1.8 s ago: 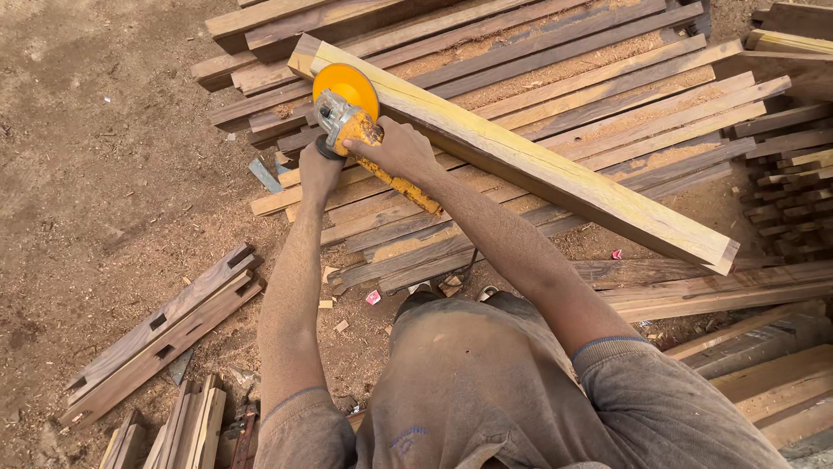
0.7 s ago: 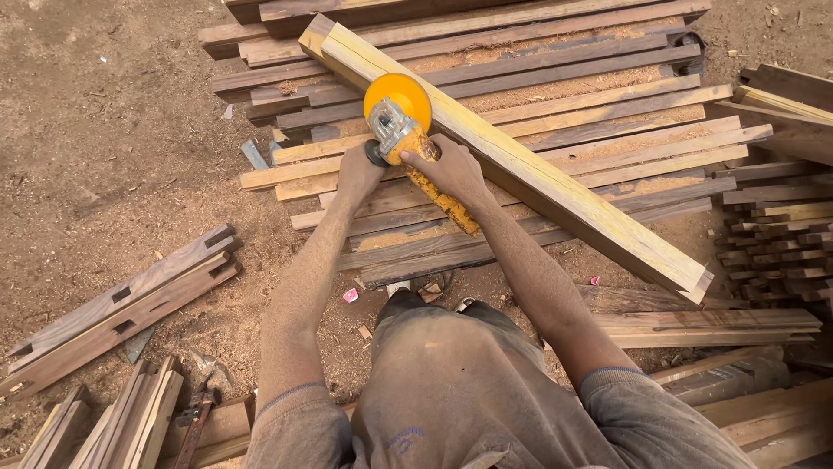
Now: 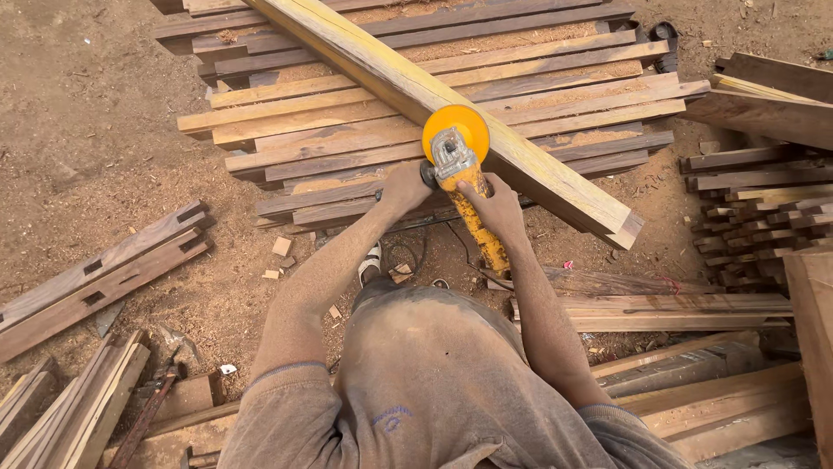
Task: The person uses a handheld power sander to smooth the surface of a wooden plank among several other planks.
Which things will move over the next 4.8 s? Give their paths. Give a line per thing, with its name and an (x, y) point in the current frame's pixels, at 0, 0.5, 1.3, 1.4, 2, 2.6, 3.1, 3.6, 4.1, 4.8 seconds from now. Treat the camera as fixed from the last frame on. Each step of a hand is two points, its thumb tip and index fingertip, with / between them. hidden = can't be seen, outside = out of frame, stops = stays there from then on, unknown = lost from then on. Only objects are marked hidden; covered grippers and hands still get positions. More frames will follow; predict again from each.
yellow handheld power sander: (465, 184) (530, 241) (599, 293) (580, 283) (363, 257) (270, 311) (279, 317) (292, 258) (271, 192) (301, 171)
thick yellow and brown wooden plank: (419, 99) (419, 99) (419, 99) (419, 99) (446, 120) (448, 126) (396, 132) (370, 138) stops
left hand: (437, 179)/(425, 179) (505, 230)/(495, 229) (574, 270)/(571, 267) (551, 259)/(550, 256) (344, 276)/(333, 281) (275, 327)/(272, 333) (282, 337)/(276, 346) (297, 282)/(294, 296) (263, 227)/(257, 230) (285, 208)/(281, 212)
right hand: (459, 188)/(476, 183) (532, 251)/(544, 242) (610, 308)/(594, 295) (591, 294)/(576, 282) (424, 152)/(437, 130) (463, 134)/(457, 99) (398, 154)/(387, 96) (316, 271)/(287, 228) (281, 206)/(265, 164) (311, 181)/(308, 139)

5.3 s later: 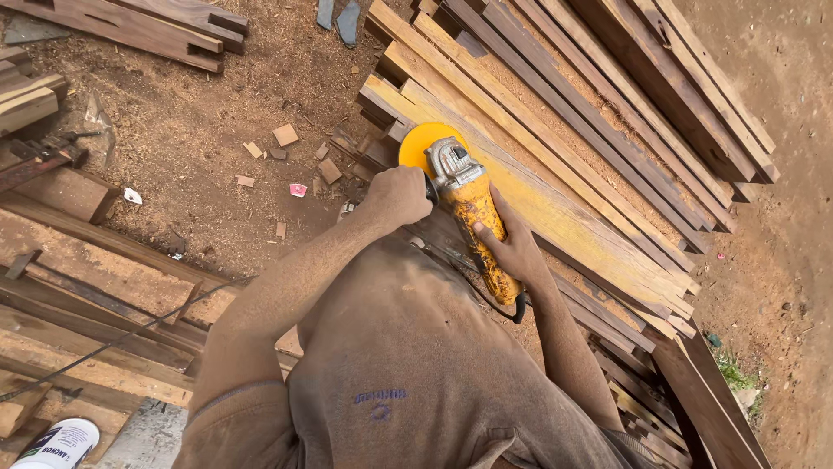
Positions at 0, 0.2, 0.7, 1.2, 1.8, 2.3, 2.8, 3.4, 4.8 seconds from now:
yellow handheld power sander: (466, 198) (441, 157) (479, 199) (400, 146) (561, 279) (609, 334) (463, 175) (443, 194) (595, 301)
left hand: (420, 197)/(409, 190) (390, 154)/(381, 147) (429, 179)/(426, 170) (351, 155)/(339, 139) (517, 250)/(510, 242) (581, 287)/(578, 287) (410, 154)/(406, 146) (398, 194)/(382, 185) (560, 278)/(549, 267)
right hand: (473, 223)/(492, 180) (450, 183)/(471, 142) (482, 219)/(509, 190) (410, 178)/(434, 133) (570, 302)/(595, 278) (619, 351)/(637, 334) (475, 199)/(497, 163) (457, 230)/(480, 187) (617, 333)/(628, 311)

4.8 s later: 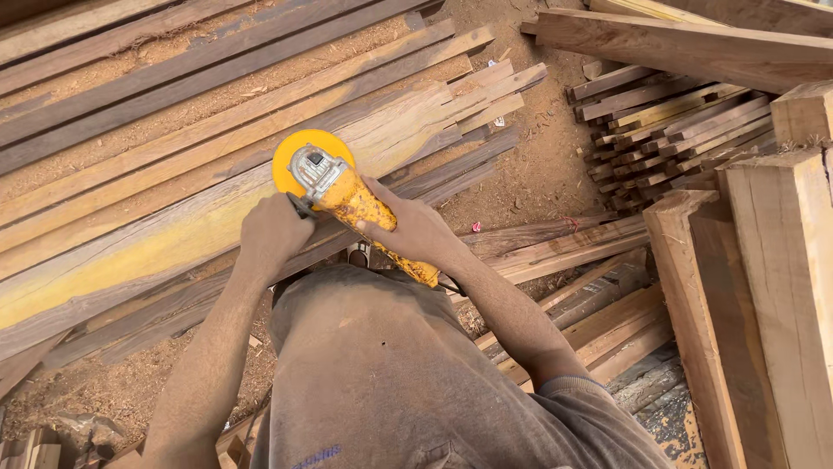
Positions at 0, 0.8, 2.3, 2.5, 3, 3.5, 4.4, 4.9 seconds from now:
yellow handheld power sander: (346, 198) (439, 188) (101, 336) (22, 391) (245, 286) (467, 194) (450, 180) (312, 214)
left hand: (307, 218)/(295, 220) (386, 182)/(380, 177) (82, 369)/(91, 358) (24, 410)/(23, 419) (219, 306)/(205, 303) (431, 180)/(429, 180) (419, 177)/(418, 177) (273, 223)/(273, 222)
right hand: (362, 225)/(371, 171) (444, 208)/(469, 170) (99, 379)/(87, 315) (24, 434)/(10, 367) (232, 326)/(251, 263) (446, 205)/(474, 186) (435, 190)/(456, 169) (296, 238)/(322, 200)

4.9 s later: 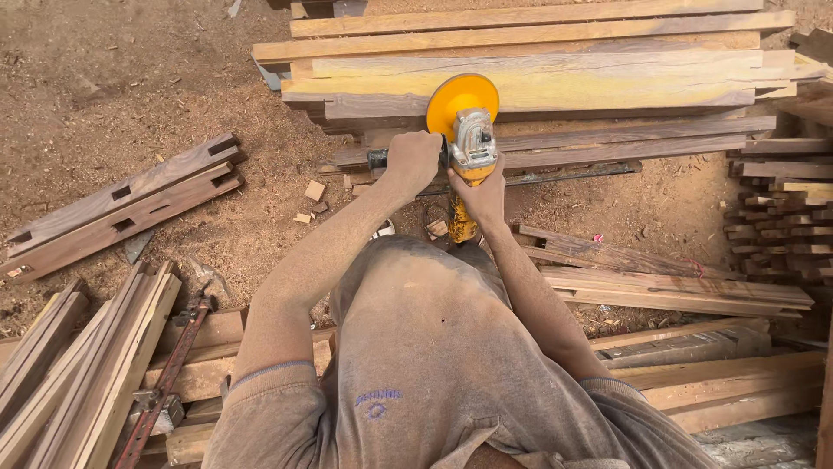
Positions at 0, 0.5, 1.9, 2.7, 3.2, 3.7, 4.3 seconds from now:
yellow handheld power sander: (471, 159) (247, 191) (296, 307) (306, 257) (382, 144) (398, 56) (333, 2)
thick yellow and brown wooden plank: (536, 86) (536, 86) (439, 38) (439, 58) (439, 45) stops
left hand: (430, 154)/(429, 153) (240, 207)/(230, 209) (311, 321)/(308, 328) (306, 284)/(297, 291) (364, 175)/(358, 186) (357, 80)/(343, 79) (298, 39)/(290, 36)
right hand: (452, 172)/(486, 150) (245, 223)/(267, 168) (485, 62)/outside (461, 104)/(464, 25) (396, 160)/(375, 121) (390, 30)/(392, 6) outside

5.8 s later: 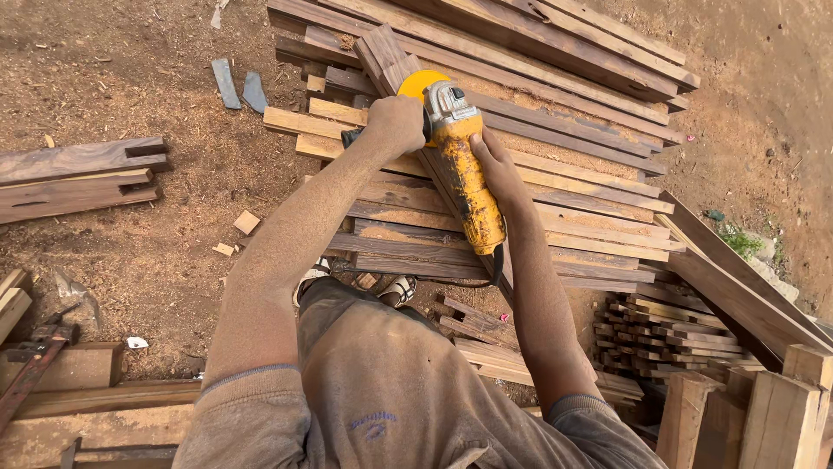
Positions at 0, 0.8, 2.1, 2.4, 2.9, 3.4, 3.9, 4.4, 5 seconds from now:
yellow handheld power sander: (458, 150) (477, 267) (368, 308) (383, 312) (401, 319) (405, 307) (405, 285) (319, 208) (295, 172)
left hand: (411, 135)/(405, 124) (432, 245)/(429, 238) (333, 350)/(319, 345) (352, 358)/(339, 353) (364, 361)/(351, 364) (360, 333)/(344, 328) (349, 278)/(339, 272) (267, 194)/(255, 186) (238, 154)/(234, 149)
right hand: (474, 139)/(472, 124) (494, 265)/(486, 246) (442, 322)/(467, 279) (424, 334)/(437, 284) (415, 346)/(419, 292) (409, 339)/(416, 283) (428, 336)/(428, 273) (333, 267)/(342, 205) (303, 228)/(320, 183)

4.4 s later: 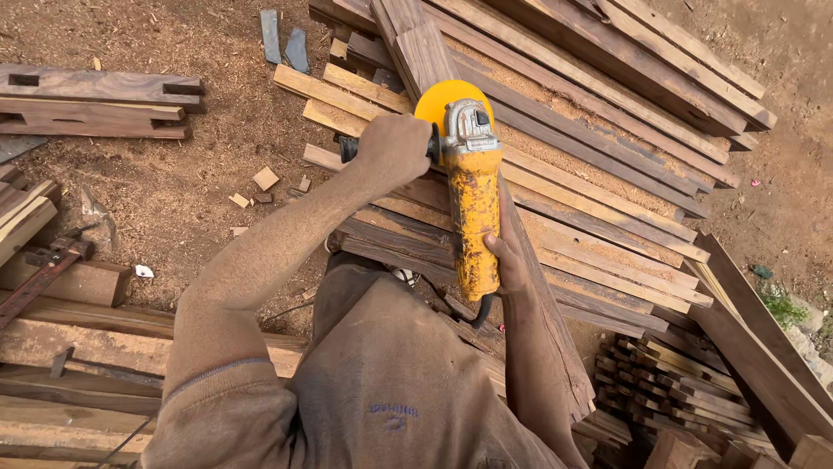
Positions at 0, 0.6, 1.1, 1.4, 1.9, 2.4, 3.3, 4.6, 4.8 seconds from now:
yellow handheld power sander: (471, 180) (450, 140) (457, 130) (466, 182) (483, 271) (488, 289) (510, 316) (509, 338) (491, 319)
left hand: (419, 157)/(409, 147) (396, 113)/(392, 108) (408, 92)/(404, 86) (420, 143)/(415, 140) (442, 233)/(440, 227) (443, 248)/(442, 242) (477, 271)/(474, 261) (471, 300)/(466, 291) (452, 288)/(448, 275)
right hand: (486, 240)/(493, 181) (457, 197)/(470, 155) (462, 180)/(478, 139) (471, 234)/(483, 195) (488, 326)/(498, 281) (495, 347)/(504, 299) (509, 372)/(521, 333) (522, 404)/(524, 357) (504, 385)/(512, 335)

